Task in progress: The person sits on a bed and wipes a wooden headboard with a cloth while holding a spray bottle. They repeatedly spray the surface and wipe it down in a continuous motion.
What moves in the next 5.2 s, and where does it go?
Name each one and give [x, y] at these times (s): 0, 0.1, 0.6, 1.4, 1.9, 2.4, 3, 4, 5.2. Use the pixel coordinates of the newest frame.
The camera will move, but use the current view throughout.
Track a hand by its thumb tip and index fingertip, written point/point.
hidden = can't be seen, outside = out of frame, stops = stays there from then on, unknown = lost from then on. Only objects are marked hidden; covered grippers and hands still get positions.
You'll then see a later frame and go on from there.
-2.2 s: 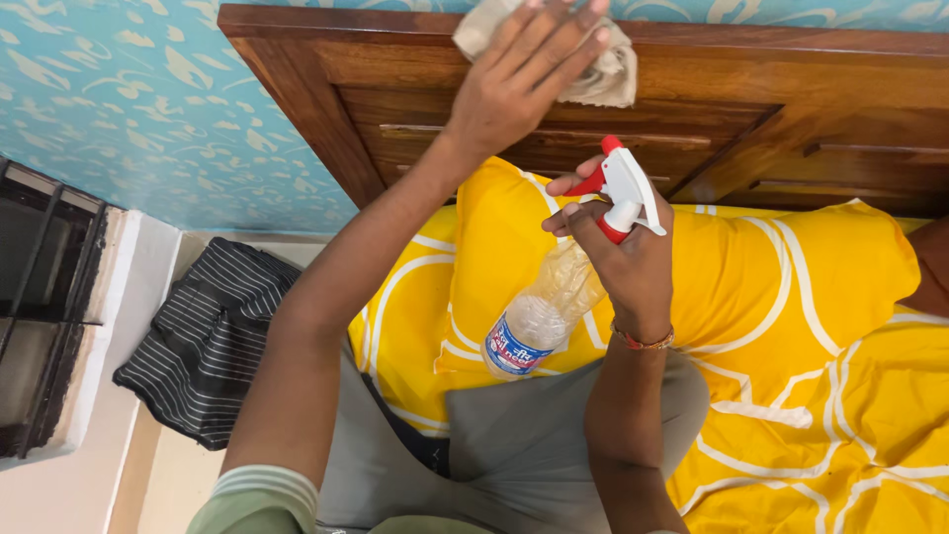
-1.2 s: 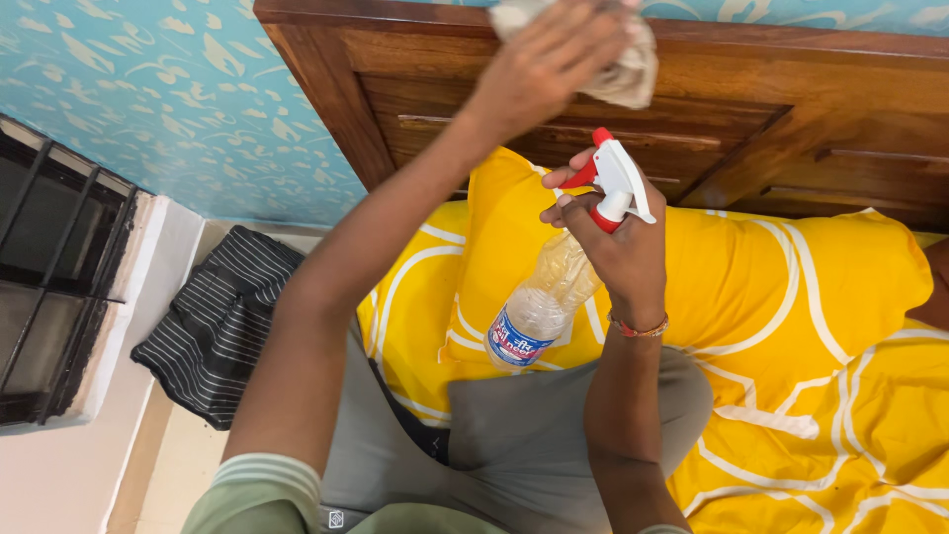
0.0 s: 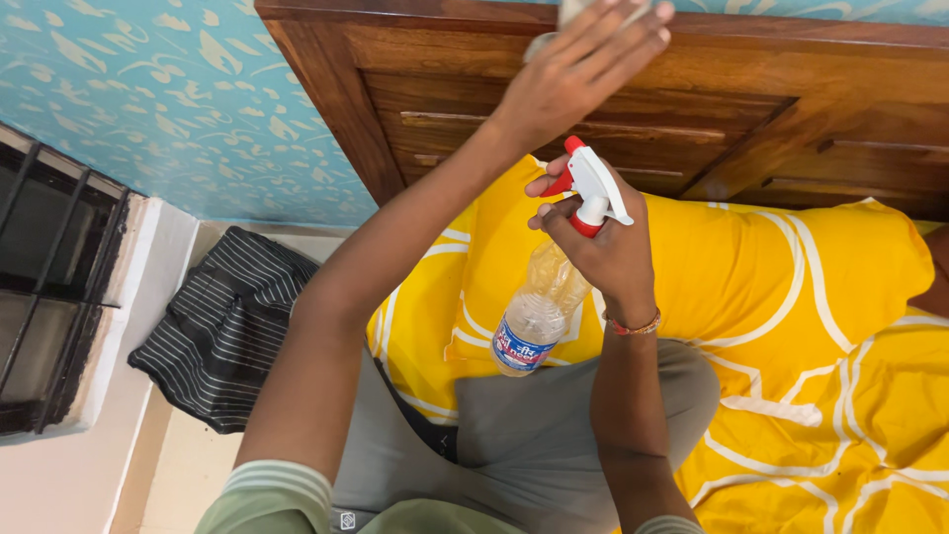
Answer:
beige cleaning cloth: [586, 22] [603, 19] [400, 40] [490, 50] [480, 39] [557, 44] [477, 34] [409, 46] [349, 36]
clear spray bottle with red and white trigger: [556, 274] [557, 275] [542, 276] [548, 277] [541, 276] [549, 276] [546, 277] [549, 273] [506, 288]
left hand: [606, 74]/[650, 29] [618, 76]/[663, 35] [396, 47]/[416, 10] [482, 74]/[507, 30] [468, 59]/[480, 9] [558, 73]/[594, 33] [488, 41]/[489, 1] [414, 53]/[437, 32] [358, 35]/outside
right hand: [547, 213]/[552, 159] [549, 212]/[558, 154] [531, 216]/[538, 149] [542, 216]/[553, 149] [529, 215]/[536, 148] [543, 215]/[546, 163] [539, 215]/[548, 150] [537, 215]/[543, 153] [492, 234]/[487, 186]

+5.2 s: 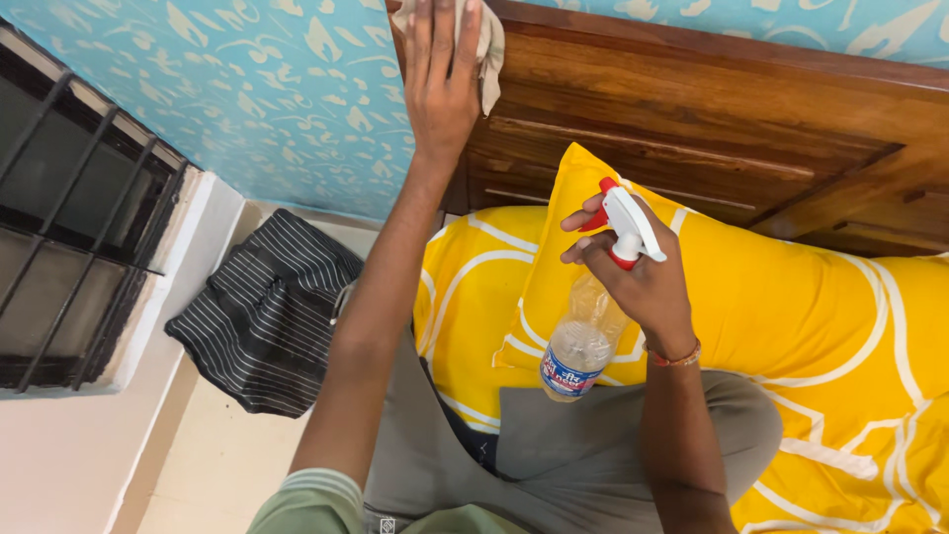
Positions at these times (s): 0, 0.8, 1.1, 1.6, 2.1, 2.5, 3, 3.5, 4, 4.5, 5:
beige cleaning cloth: [463, 42] [417, 76] [413, 101] [410, 121] [416, 81] [444, 101] [434, 54] [434, 61] [443, 97] [448, 47] [438, 89]
clear spray bottle with red and white trigger: [596, 303] [487, 263] [476, 249] [471, 251] [490, 268] [500, 271] [507, 271] stops
left hand: [468, 42]/[475, 5] [418, 83]/[401, 46] [410, 111]/[407, 78] [401, 120]/[378, 87] [414, 88]/[393, 50] [444, 116]/[441, 83] [450, 72]/[443, 32] [432, 80]/[429, 53] [464, 124]/[445, 91] [444, 71]/[455, 35] [443, 119]/[454, 85]
right hand: [586, 248]/[590, 201] [481, 227]/[487, 202] [465, 195]/[466, 164] [469, 205]/[467, 179] [496, 237]/[497, 207] [509, 245]/[510, 214] [516, 245]/[518, 214] [520, 244]/[524, 212] stops

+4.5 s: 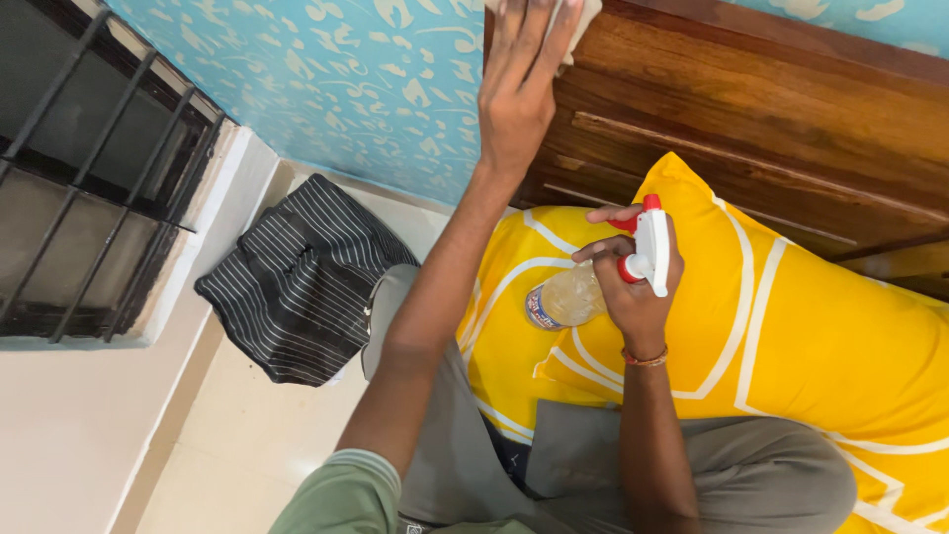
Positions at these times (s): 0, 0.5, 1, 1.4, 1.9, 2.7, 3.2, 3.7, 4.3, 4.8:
beige cleaning cloth: [552, 18] [526, 67] [514, 59] [527, 83] [596, 97] [616, 121] [634, 98] [738, 123] [617, 93] [826, 149]
clear spray bottle with red and white trigger: [587, 285] [585, 283] [584, 283] [583, 284] [585, 288] [672, 326] [737, 368] [754, 383] [719, 377] [727, 374]
left hand: [539, 46]/[566, 4] [523, 102]/[548, 64] [508, 90]/[533, 57] [535, 117]/[540, 70] [591, 135]/[614, 102] [603, 164]/[629, 138] [634, 133]/[677, 107] [700, 164]/[755, 144] [592, 129]/[640, 112] [783, 176]/[833, 160]
right hand: [603, 251]/[618, 217] [598, 252]/[612, 215] [599, 250]/[612, 216] [595, 251]/[610, 216] [599, 255]/[615, 221] [699, 289]/[725, 243] [782, 326]/[825, 290] [790, 338]/[830, 293] [747, 325]/[793, 262] [757, 326]/[789, 279]

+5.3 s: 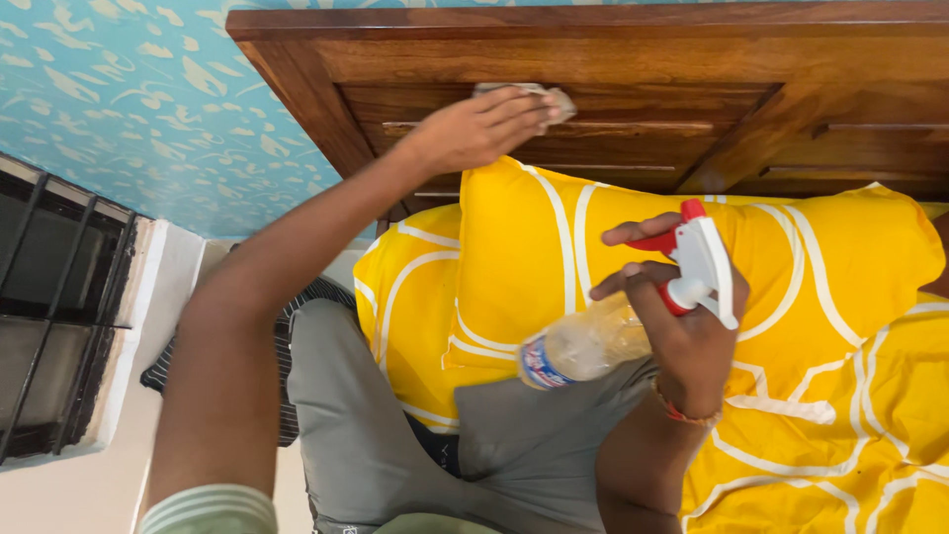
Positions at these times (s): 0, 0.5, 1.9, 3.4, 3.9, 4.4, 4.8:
beige cleaning cloth: [531, 104] [550, 99] [619, 106] [627, 22] [444, 26] [347, 27] [568, 22]
clear spray bottle with red and white trigger: [615, 329] [645, 328] [662, 329] [632, 333] [643, 343] [610, 340] [599, 339]
left hand: [509, 138]/[540, 118] [526, 135]/[563, 110] [589, 141]/[627, 120] [658, 60]/[692, 4] [456, 54]/[467, 12] [375, 49]/[379, 2] [589, 52]/[620, 9]
right hand: [633, 275]/[640, 235] [665, 238]/[683, 229] [691, 243]/[700, 229] [638, 249]/[645, 234] [675, 281]/[711, 235] [624, 279]/[644, 246] [601, 267]/[613, 246]

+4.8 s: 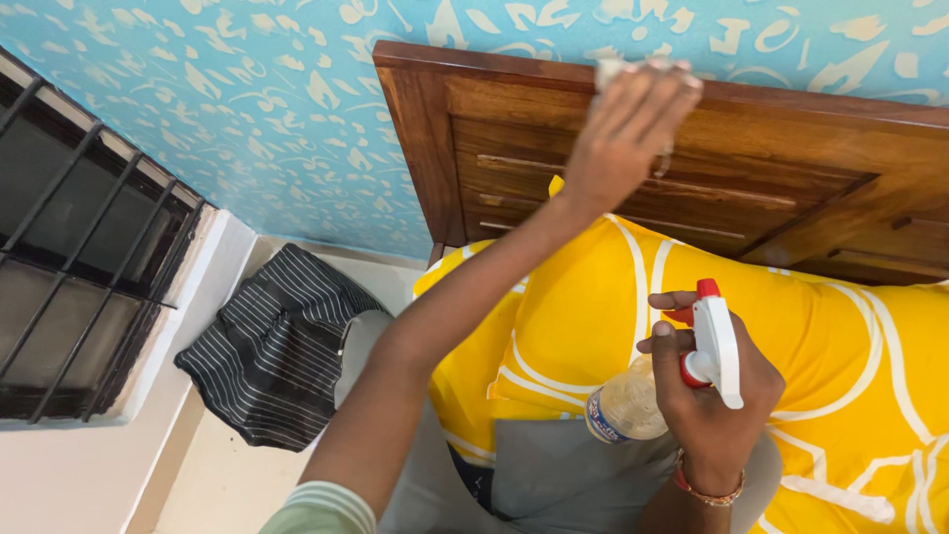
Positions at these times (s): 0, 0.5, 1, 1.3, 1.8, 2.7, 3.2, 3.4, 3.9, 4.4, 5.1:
beige cleaning cloth: [645, 86] [565, 82] [422, 75] [546, 80] [643, 104] [373, 78] [479, 75] [527, 84] [614, 92] [733, 96] [707, 167]
clear spray bottle with red and white trigger: [652, 389] [658, 393] [655, 393] [654, 392] [654, 399] [636, 398] [637, 395] [637, 394] [655, 396] [667, 401] [672, 410]
left hand: [660, 115]/[699, 82] [578, 110]/[593, 80] [447, 90]/[453, 52] [573, 107]/[584, 82] [637, 149]/[673, 123] [380, 112]/[373, 65] [489, 97]/[524, 62] [544, 99]/[579, 65] [646, 112]/[682, 82] [707, 150]/[758, 133] [677, 200]/[721, 190]
right hand: [663, 320]/[677, 301] [672, 324]/[687, 298] [666, 324]/[680, 299] [664, 325]/[683, 295] [664, 329]/[683, 295] [644, 329]/[660, 298] [642, 328]/[660, 295] [647, 328]/[659, 299] [672, 329]/[686, 301] [681, 336]/[700, 303] [673, 341]/[687, 317]

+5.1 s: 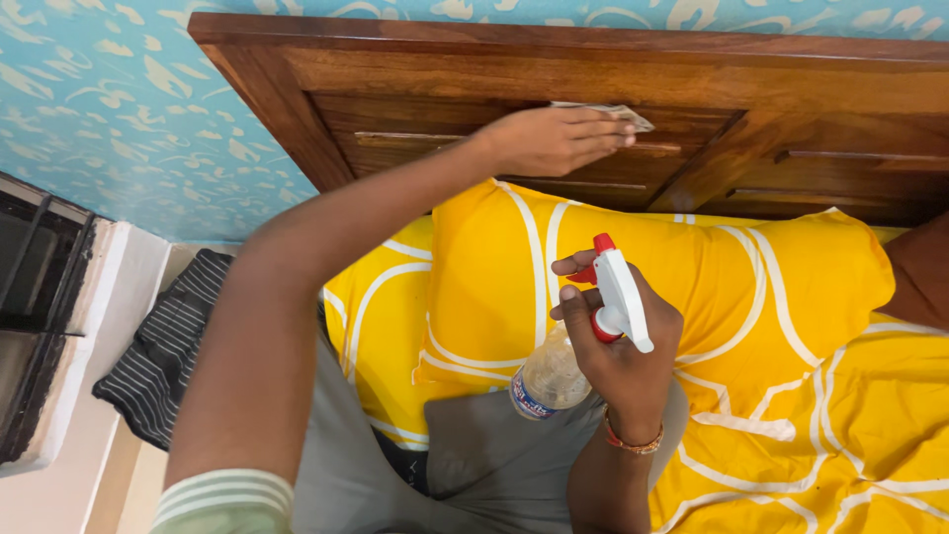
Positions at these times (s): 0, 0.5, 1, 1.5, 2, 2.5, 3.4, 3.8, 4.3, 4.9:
beige cleaning cloth: [608, 117] [714, 127] [603, 134] [419, 129] [332, 126] [334, 139] [280, 108] [294, 119] [283, 126] [288, 114]
clear spray bottle with red and white trigger: [569, 356] [566, 357] [565, 360] [551, 363] [535, 362] [523, 361] [426, 368] [375, 339] stops
left hand: [586, 154]/[624, 138] [687, 163]/[716, 134] [592, 170]/[624, 155] [411, 160]/[444, 142] [326, 154]/[348, 126] [330, 165]/[341, 133] [315, 138]/[289, 105] [311, 141]/[305, 110] [302, 143]/[284, 116] [303, 133]/[291, 107]
right hand: [566, 290]/[576, 264] [565, 293]/[572, 268] [561, 293]/[571, 266] [546, 290]/[553, 266] [533, 289]/[541, 261] [522, 290]/[526, 265] [430, 320]/[433, 290] [381, 307]/[385, 282] stops

